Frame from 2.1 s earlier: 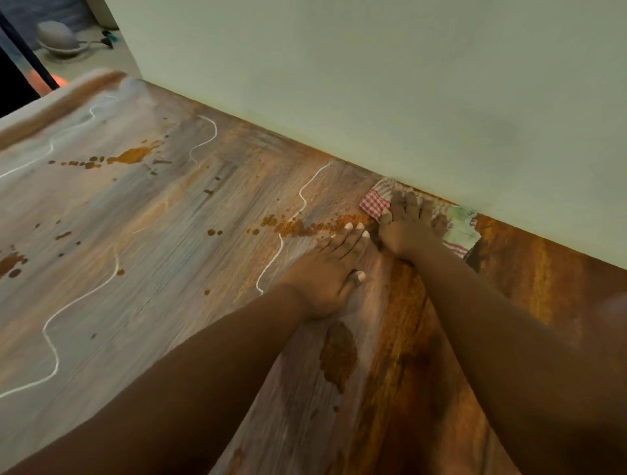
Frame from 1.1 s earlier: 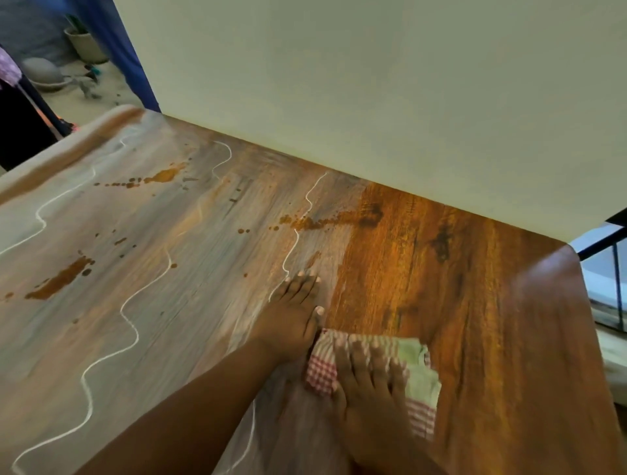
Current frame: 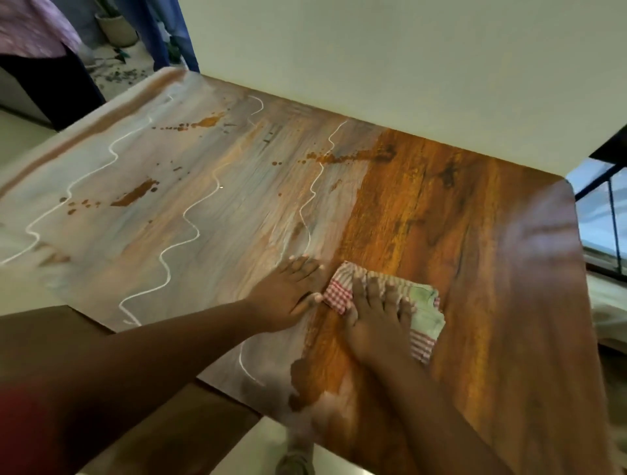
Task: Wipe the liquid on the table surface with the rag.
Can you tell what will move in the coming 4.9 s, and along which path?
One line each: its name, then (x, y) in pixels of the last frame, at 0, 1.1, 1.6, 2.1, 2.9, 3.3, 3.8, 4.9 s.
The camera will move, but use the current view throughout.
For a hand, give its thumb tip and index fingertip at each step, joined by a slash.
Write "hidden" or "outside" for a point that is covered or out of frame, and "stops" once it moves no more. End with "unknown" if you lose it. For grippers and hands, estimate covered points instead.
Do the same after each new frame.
red and green checked rag: (384, 309) (329, 410) (364, 407) (326, 387) (333, 394) (322, 405) outside (327, 402)
left hand: (321, 294)/(323, 263) (299, 302)/(300, 270) (298, 302)/(300, 270) (298, 299)/(302, 269) (296, 301)/(302, 271) (297, 301)/(303, 271) (295, 299)/(301, 269) (286, 293)/(291, 259)
right hand: (351, 303)/(360, 271) (288, 440)/(296, 395) (324, 403)/(339, 360) (289, 378)/(303, 349) (293, 388)/(305, 367) (279, 397)/(289, 373) (387, 471)/(394, 428) (284, 401)/(293, 391)

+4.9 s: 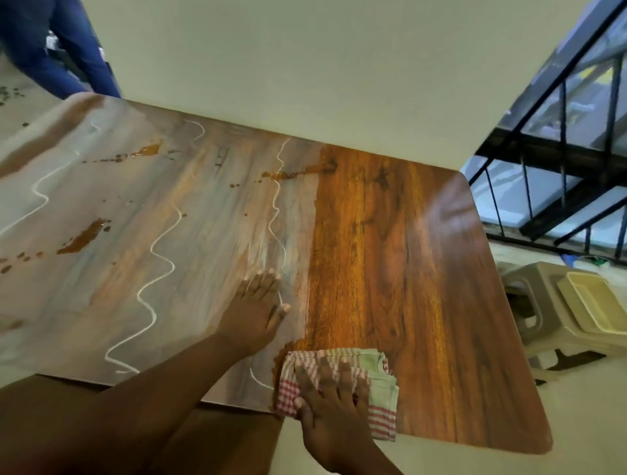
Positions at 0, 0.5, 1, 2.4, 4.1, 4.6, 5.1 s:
red and green checked rag: (337, 390) (327, 317) (322, 228) (331, 196) (302, 192) (298, 192) (295, 192)
left hand: (285, 305)/(277, 274) (252, 260)/(245, 237) (253, 238)/(244, 217) (254, 234)/(246, 215) stops
right hand: (302, 400)/(304, 391) (292, 318)/(294, 289) (293, 228)/(295, 210) (304, 195)/(308, 178) (272, 197)/(274, 177) unknown

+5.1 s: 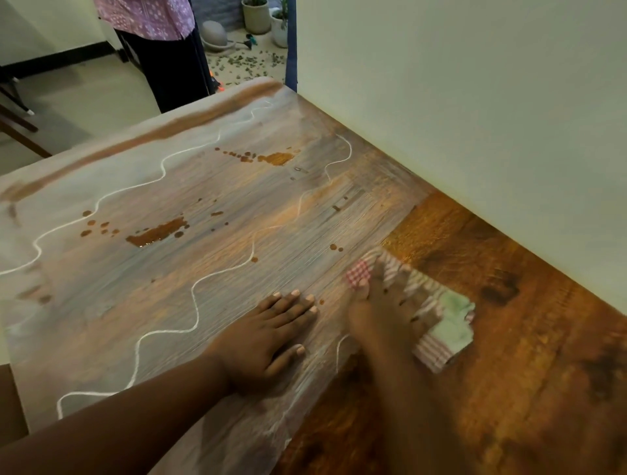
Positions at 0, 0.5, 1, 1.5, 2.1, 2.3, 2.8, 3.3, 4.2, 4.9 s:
red and green checked rag: (411, 306) (429, 277) (345, 408) outside outside outside outside outside outside outside
left hand: (303, 342)/(316, 302) (298, 342)/(313, 302) (286, 348)/(311, 304) (251, 374)/(280, 330) (232, 400)/(258, 350) (233, 398)/(258, 349) (235, 399)/(259, 349) (235, 399)/(260, 351) (248, 371)/(266, 337) (272, 332)/(292, 287)
right hand: (364, 284)/(391, 261) (382, 256)/(406, 238) (286, 380)/(311, 339) outside/(214, 439) (222, 466)/(263, 419) outside outside outside/(108, 468) outside/(149, 421) outside/(137, 441)

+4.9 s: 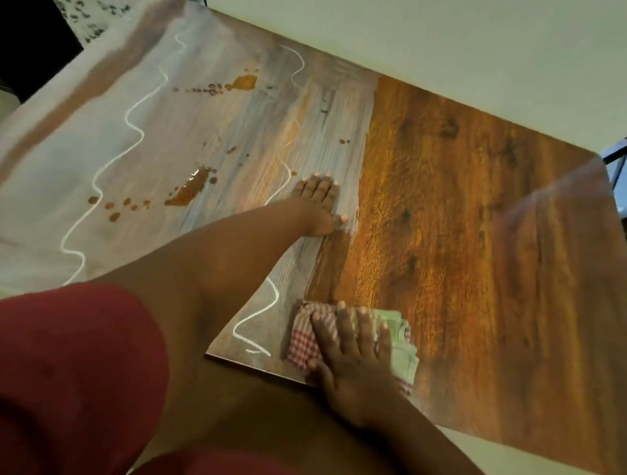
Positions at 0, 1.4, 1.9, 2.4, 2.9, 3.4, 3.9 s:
red and green checked rag: (353, 345) (376, 179) (358, 253) (333, 354) (349, 314) (341, 354) (354, 298)
left hand: (343, 214)/(333, 181) (357, 191)/(334, 164) (347, 204)/(332, 183) (319, 225)/(311, 192) (321, 225)/(313, 192) (336, 205)/(324, 173) (341, 220)/(319, 189)
right hand: (314, 355)/(318, 311) (341, 179)/(350, 152) unknown

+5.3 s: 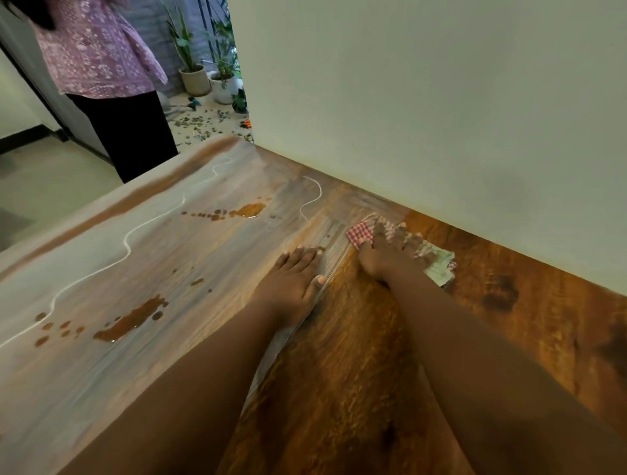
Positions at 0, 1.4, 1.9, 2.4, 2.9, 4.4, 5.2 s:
red and green checked rag: (402, 248) (411, 224) (381, 244) (372, 237) (315, 325) outside outside
left hand: (322, 274)/(321, 247) (321, 274)/(321, 248) (322, 274)/(322, 247) (322, 273)/(314, 242) (224, 363)/(228, 319) (103, 416)/(143, 371) (93, 419)/(143, 373)
right hand: (364, 241)/(381, 222) (375, 218)/(393, 202) (344, 238)/(363, 217) (335, 236)/(351, 213) (271, 324)/(287, 291) outside outside

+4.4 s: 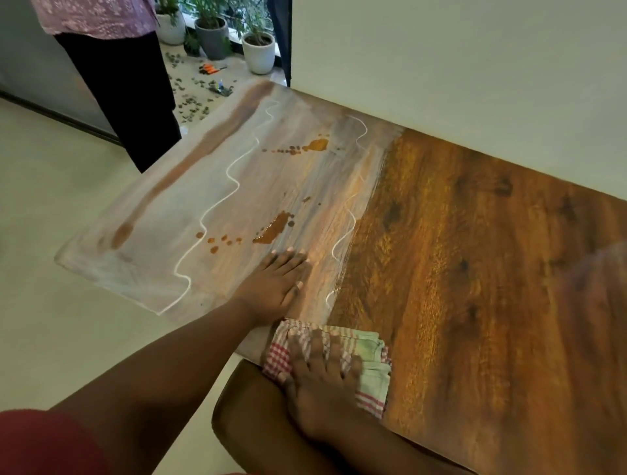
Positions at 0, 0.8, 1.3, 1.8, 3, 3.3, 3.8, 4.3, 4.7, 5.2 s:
red and green checked rag: (327, 364) (329, 370) (317, 367) (323, 363) (340, 264) (312, 308) (314, 312) (356, 214) (348, 211) (363, 189)
left hand: (300, 280)/(308, 255) (300, 280)/(309, 256) (299, 278)/(309, 255) (300, 279)/(309, 255) (282, 193)/(285, 176) (285, 196)/(289, 179) (297, 177)/(302, 158) (298, 175)/(308, 161) stops
right hand: (282, 370)/(290, 329) (314, 387)/(308, 348) (301, 390)/(288, 356) (308, 374)/(300, 339) (329, 264)/(328, 239) (294, 314)/(295, 283) (298, 319)/(301, 289) (343, 213)/(352, 195) (334, 213)/(340, 196) (351, 188)/(355, 171)

